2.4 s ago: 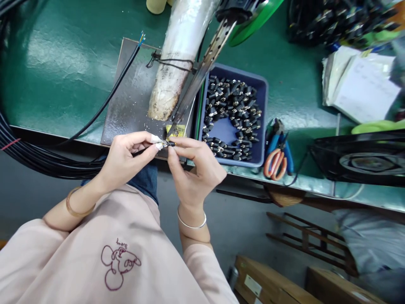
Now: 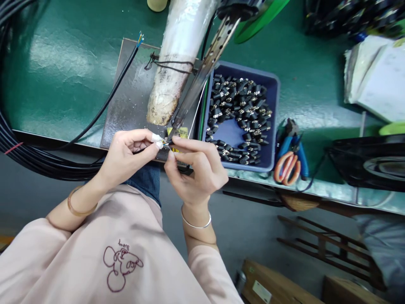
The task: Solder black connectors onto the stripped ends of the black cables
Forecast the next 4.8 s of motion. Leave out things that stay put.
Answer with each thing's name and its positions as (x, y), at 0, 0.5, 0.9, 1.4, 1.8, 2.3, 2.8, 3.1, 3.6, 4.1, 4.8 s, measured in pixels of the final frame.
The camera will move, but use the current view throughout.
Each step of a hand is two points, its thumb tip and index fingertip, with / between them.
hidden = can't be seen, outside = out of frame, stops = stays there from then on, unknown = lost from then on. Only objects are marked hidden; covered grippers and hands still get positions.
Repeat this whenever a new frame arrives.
black cable with stripped end: (140, 150) (141, 149) (141, 151) (144, 147) (144, 148) (144, 146) (143, 151) (142, 146) (144, 152) (139, 165) (154, 155)
black connector: (170, 145) (169, 143) (169, 144) (170, 142) (169, 142) (169, 140) (169, 146) (170, 140) (171, 150) (173, 160) (168, 150)
silver solder wire: (197, 110) (196, 109) (198, 110) (197, 111) (197, 111) (197, 110) (192, 113) (191, 114) (184, 124) (196, 119) (197, 122)
left hand: (171, 146)/(159, 152) (166, 147)/(160, 152) (168, 149)/(159, 153) (166, 147)/(160, 152) (171, 152)/(157, 156) (164, 146)/(153, 154) (161, 151)/(153, 158) (161, 146)/(157, 153) (162, 154)/(154, 162) (163, 165)/(161, 165) (149, 154)/(160, 158)
right hand: (170, 151)/(170, 162) (170, 150)/(171, 159) (168, 153)/(169, 163) (170, 149)/(169, 155) (169, 150)/(170, 158) (168, 149)/(169, 153) (170, 154)/(170, 158) (167, 148)/(167, 152) (171, 155)/(172, 157) (177, 157)/(179, 161) (206, 160)/(215, 154)

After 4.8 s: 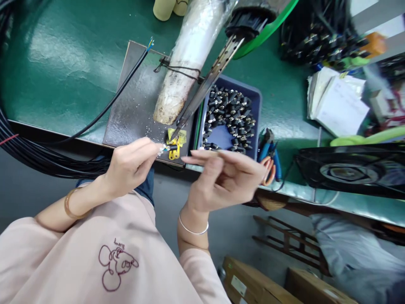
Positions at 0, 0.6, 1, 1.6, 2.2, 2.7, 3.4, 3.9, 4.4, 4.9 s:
black cable with stripped end: (158, 152) (163, 145) (164, 146) (161, 148) (158, 149) (160, 147) (141, 161) (112, 171) (96, 174) hidden
black cable with stripped end: (118, 94) (118, 94) (118, 94) (118, 94) (118, 94) (118, 94) (118, 94) (118, 94) (118, 94) (68, 98)
black connector: (172, 148) (176, 140) (176, 140) (173, 143) (174, 143) (176, 140) (171, 152) (156, 169) hidden hidden
silver solder wire: (202, 122) (199, 116) (199, 117) (201, 118) (199, 117) (198, 116) (198, 127) (204, 136) (211, 146) (227, 135)
left hand: (154, 151)/(163, 156) (156, 147)/(169, 146) (156, 148)/(170, 148) (154, 151)/(164, 150) (157, 150)/(163, 153) (158, 148)/(167, 149) (159, 158)/(158, 162) (147, 181)/(143, 175) (100, 124)/(98, 112) (82, 95)/(47, 111)
right hand: (208, 158)/(217, 152) (173, 149)/(175, 152) (171, 150)/(173, 153) (170, 155)/(172, 161) (172, 151)/(174, 156) (173, 150)/(175, 155) (174, 156)/(175, 159) unknown

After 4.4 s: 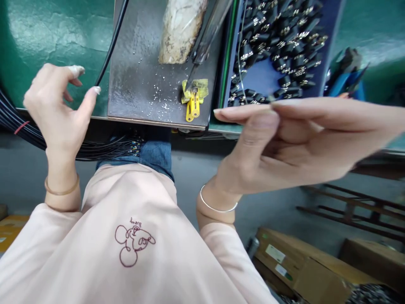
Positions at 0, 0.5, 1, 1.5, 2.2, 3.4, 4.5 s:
black cable with stripped end: (111, 46) (53, 63) (145, 150) (125, 145) (138, 133) (148, 106) (152, 118)
black connector: hidden hidden hidden hidden (174, 122) (189, 87) (189, 98)
silver solder wire: (241, 76) (268, 62) (245, 91) (244, 77) (240, 66) (230, 28) (232, 30)
left hand: (97, 94)/(91, 79) (67, 58)/(34, 84) (144, 157)/(143, 157) (141, 159)/(141, 151) (160, 136)/(154, 141) (176, 100)/(168, 110) (169, 113)/(165, 124)
right hand: (231, 124)/(229, 118) (239, 106)/(244, 116) (208, 127)/(217, 139) (210, 123)/(214, 135) (205, 129)/(211, 136) (189, 103)/(191, 109) (191, 111)/(194, 117)

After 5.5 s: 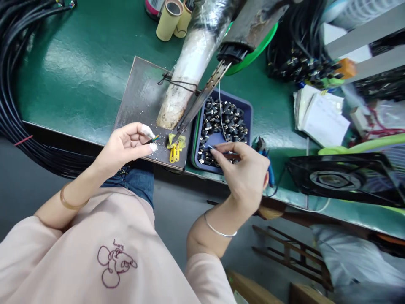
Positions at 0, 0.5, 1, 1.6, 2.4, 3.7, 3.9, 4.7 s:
black cable with stripped end: (144, 144) (144, 153) (148, 156) (151, 163) (148, 157) (151, 154) (152, 153) (154, 151)
black connector: (216, 145) (236, 143) (178, 152) (175, 161) (188, 156) (175, 147) stops
silver solder wire: (221, 118) (219, 123) (199, 120) (185, 135) (199, 130) (199, 120) (198, 120) (204, 116)
left hand: (164, 152)/(150, 144) (165, 155)/(158, 162) (167, 161)/(163, 163) (168, 164)/(168, 169) (169, 161)/(160, 161) (169, 151)/(163, 155) (169, 150)/(163, 154) (167, 148)/(161, 155)
right hand: (215, 149)/(216, 154) (228, 147)/(233, 155) (176, 158)/(172, 159) (174, 162)/(170, 163) (188, 167)/(185, 165) (174, 153)/(174, 157) stops

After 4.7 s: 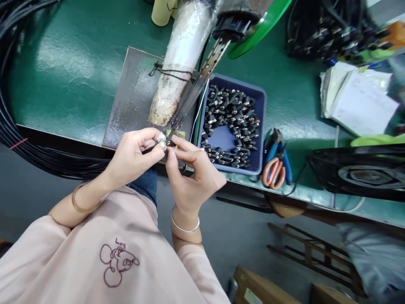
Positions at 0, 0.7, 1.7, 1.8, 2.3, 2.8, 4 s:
black cable with stripped end: (147, 150) (140, 158) (138, 161) (138, 162) (138, 158) (142, 154) (144, 150)
black connector: (171, 144) (171, 154) (167, 152) (169, 156) (168, 150) (169, 146) (170, 143)
silver solder wire: (199, 110) (191, 118) (203, 119) (196, 124) (200, 115) (200, 114) (198, 110)
left hand: (161, 148)/(154, 155) (161, 159)/(154, 164) (159, 163)/(153, 162) (158, 165)/(152, 164) (159, 156)/(152, 161) (156, 149)/(152, 157) (159, 147)/(155, 157)
right hand: (170, 153)/(168, 156) (170, 155)/(168, 159) (186, 166)/(186, 155) (192, 163)/(197, 156) (167, 156)/(166, 161) (167, 154)/(167, 159) (167, 150)/(168, 156)

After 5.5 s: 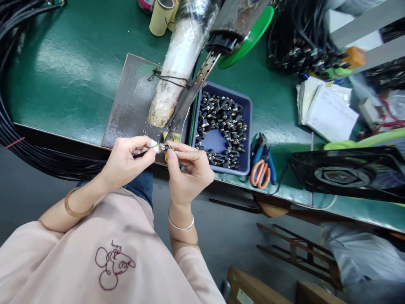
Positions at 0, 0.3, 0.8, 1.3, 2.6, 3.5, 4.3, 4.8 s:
black connector: (168, 148) (168, 146) (168, 144) (169, 144) (166, 158) (166, 149) (169, 141) (168, 143)
silver solder wire: (187, 118) (187, 117) (188, 117) (188, 117) (189, 126) (197, 128) (191, 119) (194, 116)
left hand: (156, 151)/(154, 160) (155, 148)/(153, 158) (156, 147)/(156, 155) (155, 146)/(154, 157) (153, 159)/(147, 169) (154, 152)/(150, 161) (160, 144)/(153, 156) (158, 146)/(150, 158)
right hand: (167, 152)/(168, 157) (166, 152)/(168, 155) (164, 150)/(167, 156) (165, 149)/(166, 154) (164, 160)/(168, 168) (207, 165)/(217, 159) (168, 148)/(168, 154) (167, 153)/(169, 161)

